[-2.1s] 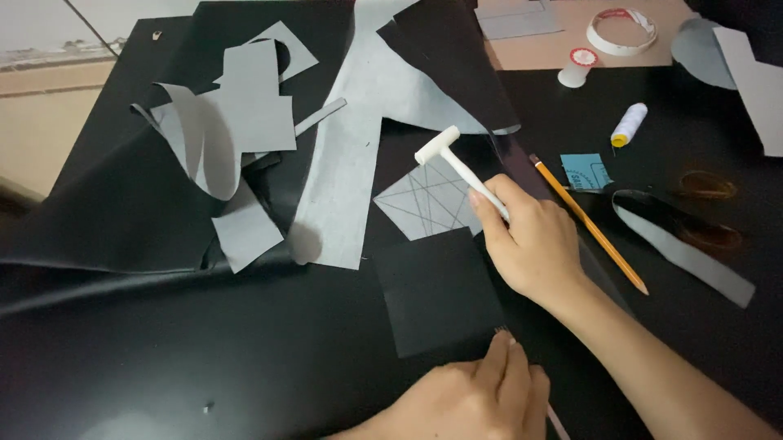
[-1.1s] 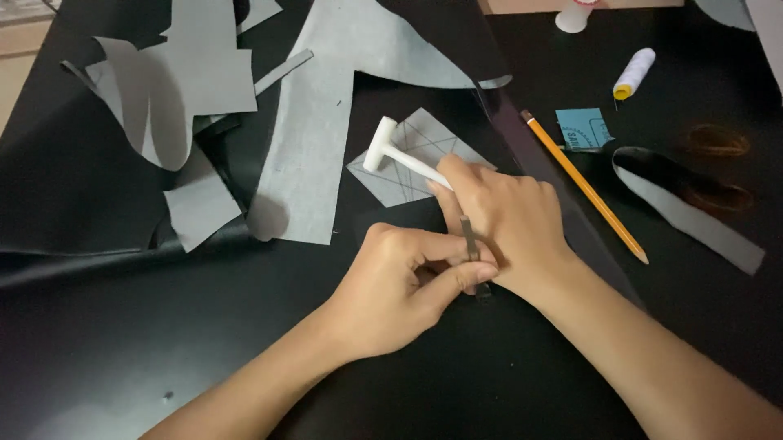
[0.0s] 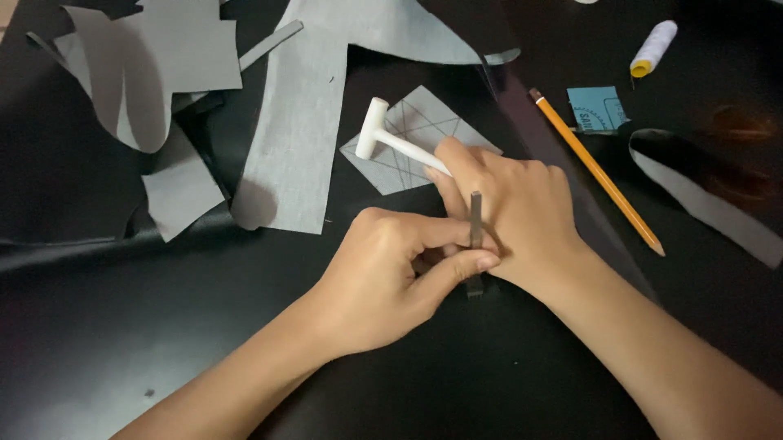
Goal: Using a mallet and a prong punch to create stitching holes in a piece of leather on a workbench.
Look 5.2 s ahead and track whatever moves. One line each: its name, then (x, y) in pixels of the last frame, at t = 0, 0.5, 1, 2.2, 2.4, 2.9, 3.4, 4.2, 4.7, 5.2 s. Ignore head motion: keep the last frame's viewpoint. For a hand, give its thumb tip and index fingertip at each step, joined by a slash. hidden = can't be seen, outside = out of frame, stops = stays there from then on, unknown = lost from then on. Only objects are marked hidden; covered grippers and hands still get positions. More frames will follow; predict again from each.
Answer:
white mallet: (401, 144) (403, 144) (402, 142) (626, 105) (657, 195) (647, 181) (523, 110) (385, 153) (383, 149) (384, 146)
metal prong punch: (475, 242) (483, 241) (487, 236) (500, 260) (505, 262) (501, 254) (487, 269) (449, 233) (484, 246) (489, 246)
left hand: (492, 261)/(499, 258) (496, 260)/(510, 252) (499, 262)/(512, 250) (507, 295)/(508, 280) (506, 297)/(503, 286) (501, 288)/(503, 280) (498, 301)/(495, 292) (470, 257)/(465, 268) (487, 280)/(502, 264) (491, 281)/(510, 264)
right hand: (435, 175)/(460, 177) (435, 172)/(463, 175) (435, 169)/(463, 172) (689, 189)/(670, 227) (737, 266)/(726, 301) (712, 298)/(709, 298) (573, 178)/(571, 201) (410, 189)/(441, 185) (414, 180)/(445, 180) (417, 178)/(447, 180)

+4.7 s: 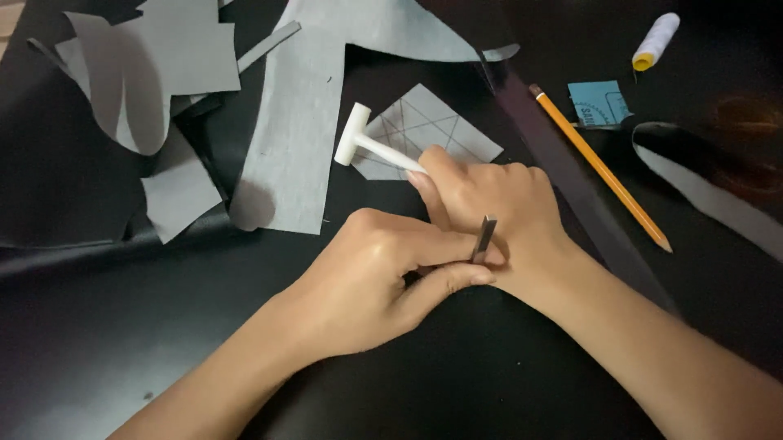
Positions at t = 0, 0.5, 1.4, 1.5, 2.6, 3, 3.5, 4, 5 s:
white mallet: (382, 149) (383, 147) (383, 145) (383, 145) (391, 140) (491, 67) (553, 237) (630, 134) (391, 145)
metal prong punch: (482, 244) (488, 244) (491, 241) (491, 242) (509, 259) (493, 261) (475, 259) (489, 254) (445, 221)
left hand: (486, 278)/(501, 262) (489, 280)/(510, 262) (490, 277)/(506, 265) (491, 279)/(503, 268) (499, 291)/(487, 291) (492, 296)/(483, 292) (487, 291)/(485, 273) (491, 299)/(493, 282) (469, 237)/(460, 265)
right hand: (413, 180)/(445, 180) (417, 178)/(447, 180) (415, 176)/(448, 174) (417, 174)/(449, 178) (423, 172)/(450, 171) (528, 130)/(519, 159) (625, 311)/(630, 321) (705, 211)/(694, 240) (432, 210)/(452, 189)

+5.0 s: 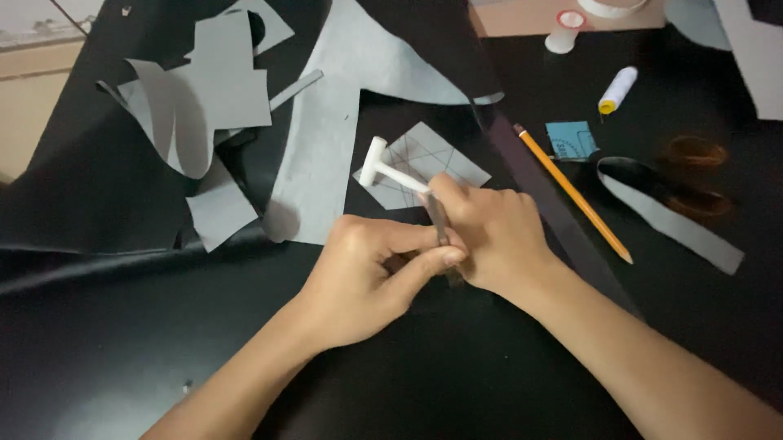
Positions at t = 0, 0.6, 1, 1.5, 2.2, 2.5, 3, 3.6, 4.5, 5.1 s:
white mallet: (396, 175) (398, 174) (398, 175) (399, 174) (399, 173) (400, 173) (400, 173) (489, 110) (626, 172) (540, 117)
metal prong punch: (442, 237) (465, 255) (468, 255) (468, 257) (468, 255) (467, 254) (471, 264) (471, 271) (473, 263) (467, 278)
left hand: (460, 250)/(454, 273) (471, 286)/(478, 281) (470, 286)/(475, 284) (471, 286)/(471, 290) (470, 288)/(458, 295) (469, 284)/(447, 298) (468, 289)/(456, 300) (470, 300)/(475, 299) (469, 298)/(472, 288) (465, 308)/(469, 296)
right hand: (431, 229)/(449, 212) (426, 202)/(450, 205) (427, 201)/(450, 205) (427, 197)/(451, 201) (427, 198)/(451, 200) (428, 197)/(451, 199) (430, 195)/(453, 198) (526, 169)/(513, 200) (700, 257)/(672, 257) (579, 182)/(574, 214)

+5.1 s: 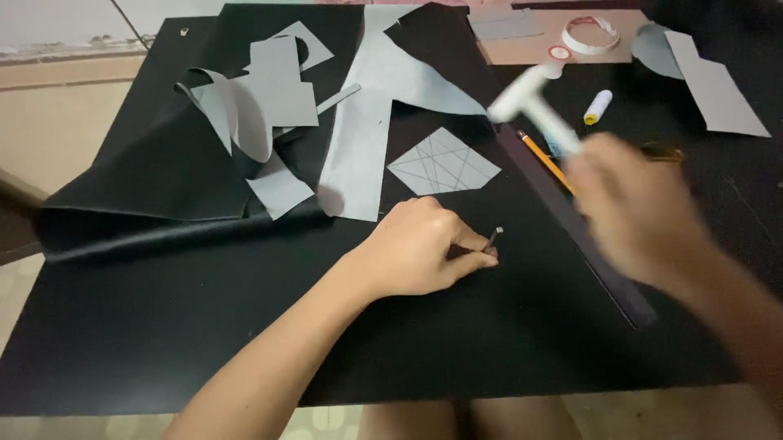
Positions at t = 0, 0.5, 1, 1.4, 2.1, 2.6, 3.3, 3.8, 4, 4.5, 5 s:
white mallet: (546, 117) (424, 171) stops
metal prong punch: (493, 240) (487, 244) (492, 243) (489, 226) (497, 226) (497, 224) (498, 226) (499, 230) (498, 232) (518, 241) (497, 239)
left hand: (493, 262)/(494, 257) (487, 260)/(481, 274) (501, 254)/(484, 266) (496, 246)/(488, 257) (500, 249)/(492, 258) (500, 247)/(495, 254) (498, 250)/(485, 259) (500, 255)/(499, 260) (497, 258)/(503, 254) (505, 257)/(486, 263) (496, 261)/(494, 261)
right hand: (577, 165)/(574, 192) (449, 192)/(469, 201) (451, 187)/(469, 198) (447, 191)/(466, 197) (448, 191)/(467, 196) stops

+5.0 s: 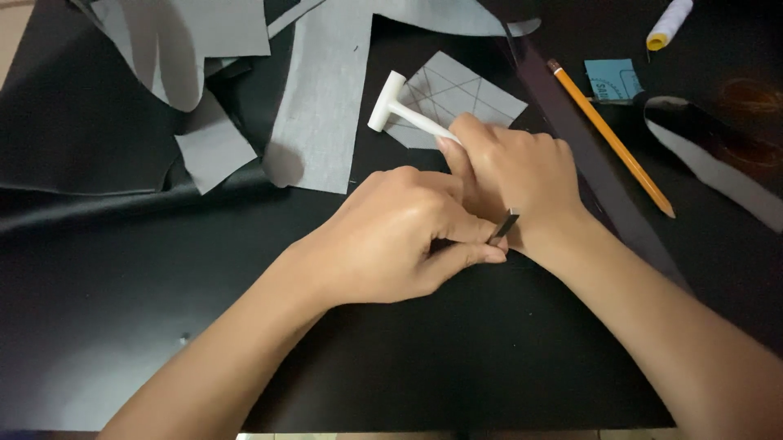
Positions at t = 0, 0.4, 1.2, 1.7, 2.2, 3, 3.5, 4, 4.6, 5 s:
white mallet: (415, 117) (449, 74) (598, 170) (577, 188) (690, 128) (428, 83) (399, 118) stops
metal prong punch: (503, 229) (501, 224) (499, 218) (497, 222) (502, 222) (496, 234) (508, 258) (492, 225) (471, 187) (482, 196)
left hand: (498, 261)/(497, 257) (497, 259)/(501, 253) (491, 254)/(503, 245) (490, 255)/(500, 244) (492, 265)/(501, 250) (490, 259)/(496, 247) (509, 279)/(504, 260) (509, 255)/(502, 256) (497, 205)/(497, 232) (493, 233)/(506, 217)
right hand: (447, 143)/(476, 155) (483, 122)/(478, 135) (672, 239)/(674, 250) (667, 240)/(658, 247) (714, 192)/(715, 239) (455, 126)/(472, 125) (431, 145)/(452, 149) (425, 145)/(452, 154) (419, 156)/(451, 155) (422, 145)/(455, 157)

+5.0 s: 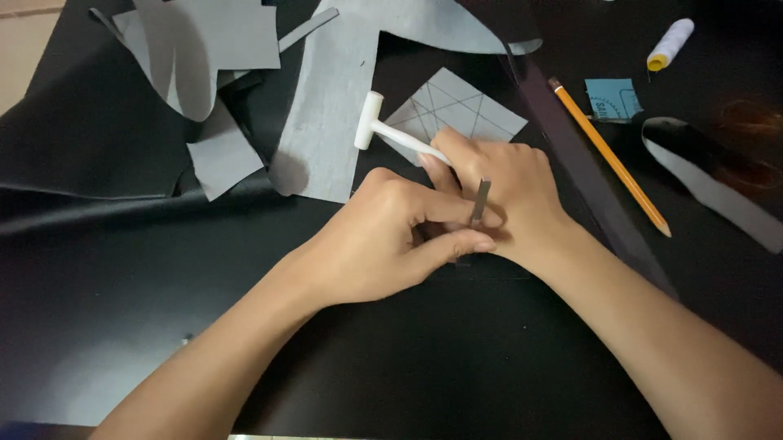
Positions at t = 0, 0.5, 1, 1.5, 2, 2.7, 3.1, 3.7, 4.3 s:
white mallet: (399, 136) (396, 134) (395, 134) (396, 134) (396, 133) (397, 133) (420, 95) (629, 107) (678, 87)
metal prong punch: (477, 211) (480, 213) (484, 213) (486, 215) (490, 228) (477, 233) (473, 230) (475, 225) (480, 227)
left hand: (486, 248)/(500, 233) (479, 263)/(506, 229) (482, 267)/(500, 238) (481, 265)/(507, 229) (483, 271)/(500, 255) (480, 271)/(474, 272) (480, 274)/(479, 269) (474, 273)/(470, 271) (477, 276)/(482, 268)
right hand: (422, 159)/(455, 171) (426, 159)/(453, 166) (425, 157)/(450, 163) (424, 157)/(452, 163) (428, 154)/(449, 160) (427, 154)/(453, 161) (450, 135)/(456, 150) (694, 180)/(715, 230) (706, 169)/(686, 246)

